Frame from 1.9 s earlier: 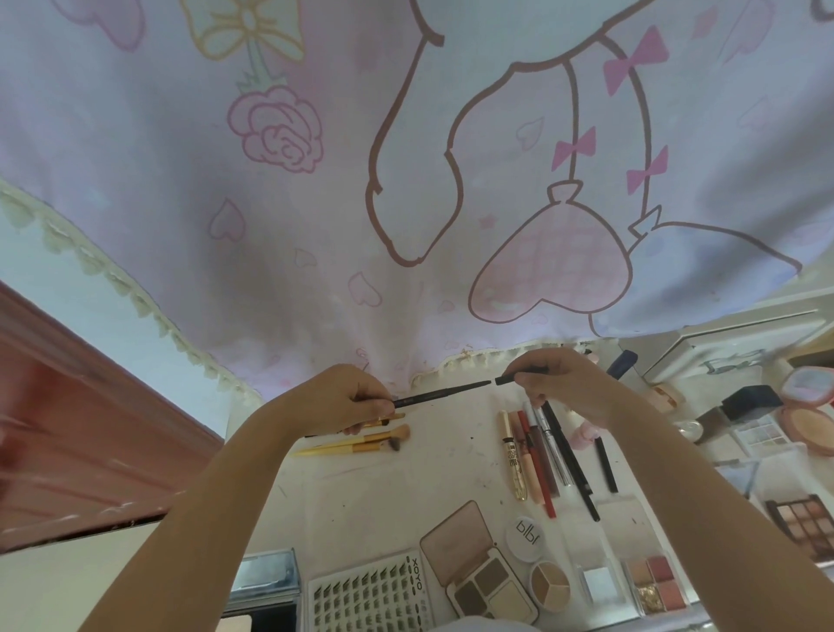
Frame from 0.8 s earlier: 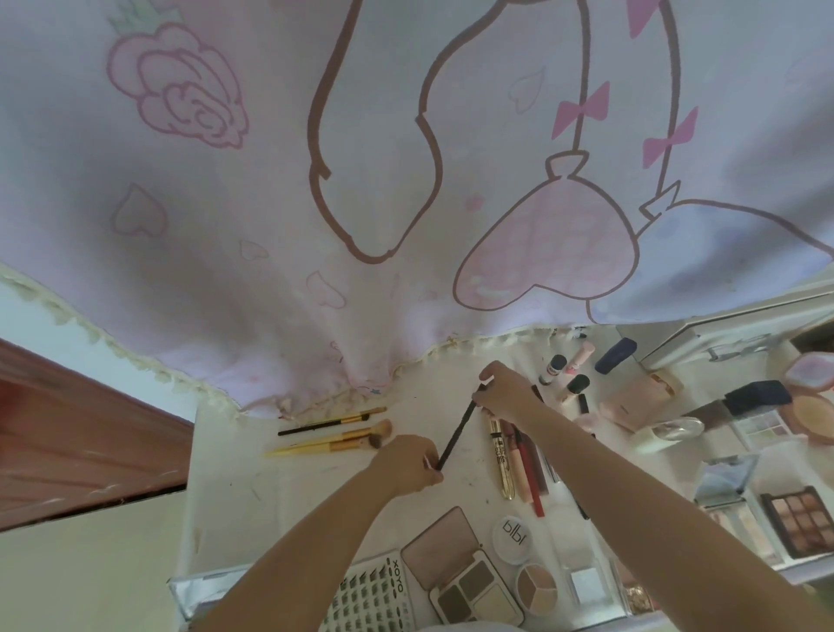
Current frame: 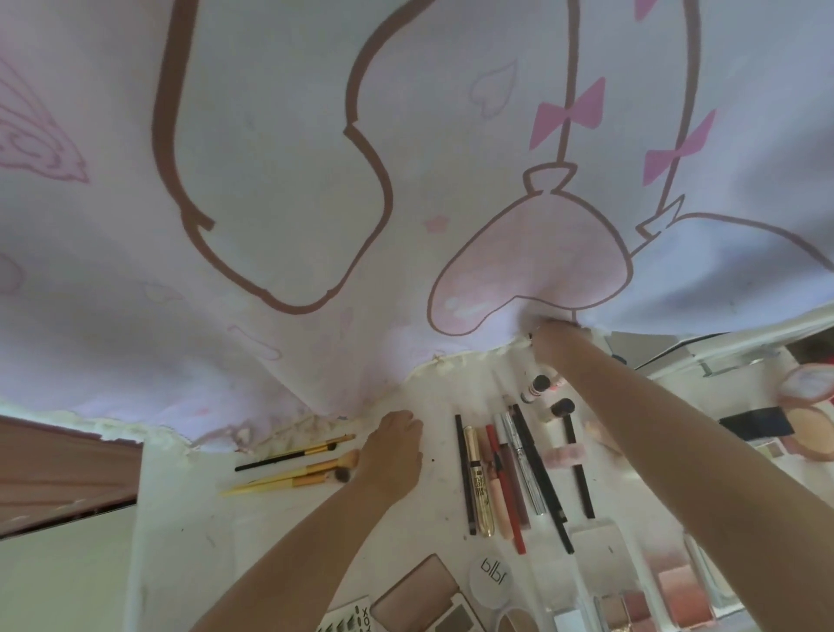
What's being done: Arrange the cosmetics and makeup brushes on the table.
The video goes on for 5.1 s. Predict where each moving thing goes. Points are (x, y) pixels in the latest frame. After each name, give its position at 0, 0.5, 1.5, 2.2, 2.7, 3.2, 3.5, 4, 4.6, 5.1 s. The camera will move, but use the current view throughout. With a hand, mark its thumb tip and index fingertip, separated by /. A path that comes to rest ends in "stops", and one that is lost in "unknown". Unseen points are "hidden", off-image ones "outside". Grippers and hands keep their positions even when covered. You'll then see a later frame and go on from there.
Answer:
small pale bottle with black cap: hidden hidden (485, 475) (497, 503) (470, 428) (410, 395) (435, 402) (506, 446) (587, 416) (519, 388)
slim pink tube: (565, 380) (565, 380) hidden hidden hidden hidden hidden hidden hidden (584, 419)
left hand: (418, 443)/(418, 415) (419, 438)/(418, 420) (458, 455)/(436, 519) (476, 458)/(454, 540) (434, 411)/(437, 461) (377, 346)/(385, 414) (413, 364)/(406, 446) (483, 414)/(481, 472) (573, 394)/(572, 437) (511, 392)/(523, 414)
right hand: (544, 354)/(542, 347) (543, 360)/(536, 353) (506, 417)/(503, 459) (547, 452)/(526, 470) (475, 388)/(507, 430) (439, 334)/(477, 440) (476, 394)/(445, 362) (528, 413)/(514, 439) (617, 416)/(601, 369) (583, 433)/(591, 438)

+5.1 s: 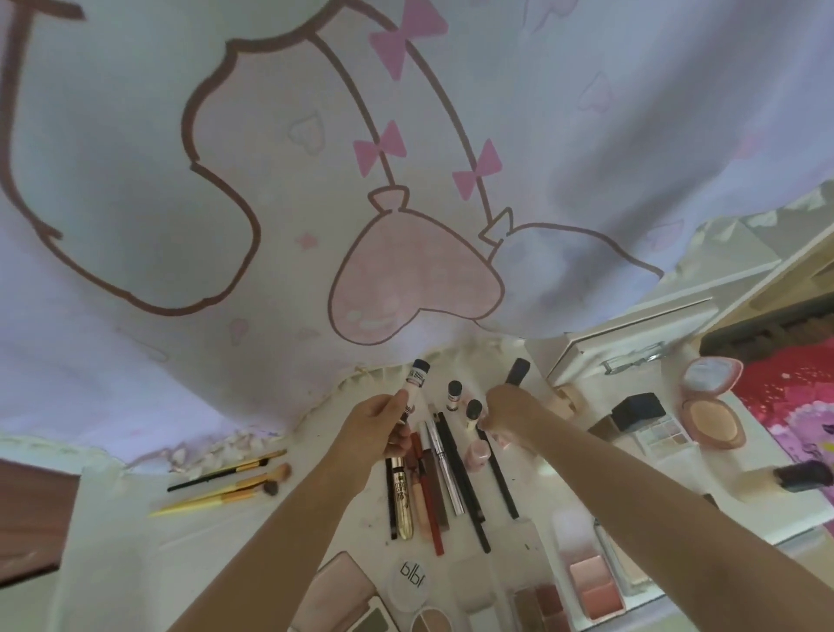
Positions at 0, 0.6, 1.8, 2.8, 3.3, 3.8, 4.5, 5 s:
small pale bottle with black cap: (412, 387) (409, 388) (434, 390) (469, 393) (497, 417) (492, 418) (495, 411) (495, 411)
slim pink tube: (493, 420) (489, 404) (487, 396) hidden hidden (436, 385) stops
bunch of yellow and black makeup brushes: (227, 486) (227, 486) (227, 486) (227, 486) (227, 486) (227, 486) (227, 486) (208, 496)
left hand: (406, 391)/(415, 410) (406, 390)/(413, 410) (422, 389)/(426, 405) (422, 382)/(426, 400) (359, 458)/(347, 434) (353, 468)/(344, 437) (338, 459)/(337, 430) (195, 516)/(209, 478)
right hand: (496, 434)/(501, 438) (497, 396)/(493, 392) (449, 372)/(442, 382) (461, 401)/(454, 388) (505, 412)/(495, 404) (498, 413)/(491, 406) (488, 397)/(483, 385) (313, 472)/(308, 460)

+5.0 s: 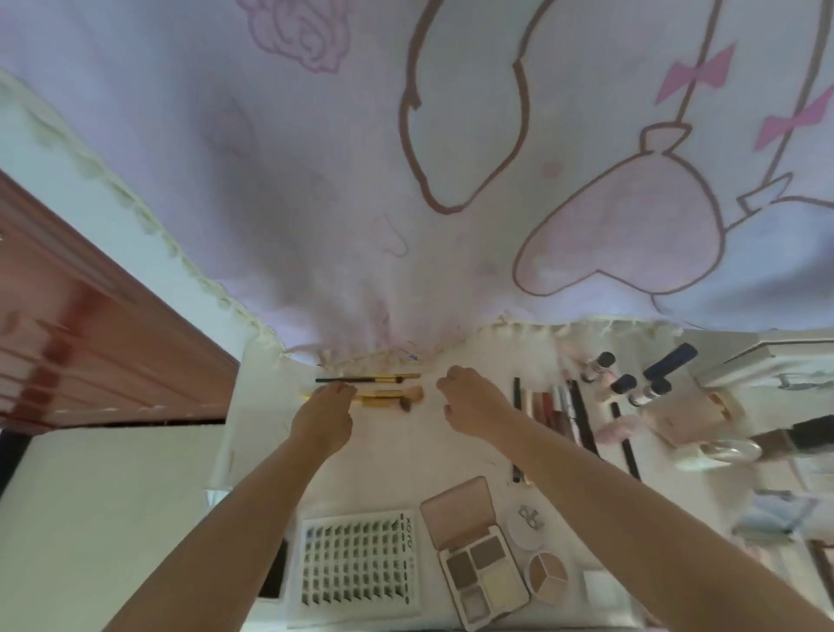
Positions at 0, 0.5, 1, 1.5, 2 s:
bunch of yellow and black makeup brushes: (367, 392) (371, 373) (379, 370) (420, 377) (469, 396)
left hand: (342, 408)/(353, 379) (349, 372)/(358, 360) (331, 408)/(344, 381) (404, 381)/(405, 372) (466, 415)/(463, 418)
right hand: (452, 400)/(444, 389) (452, 409)/(446, 390) (471, 415)/(467, 411) (495, 419)/(489, 414) (512, 431)/(506, 423)

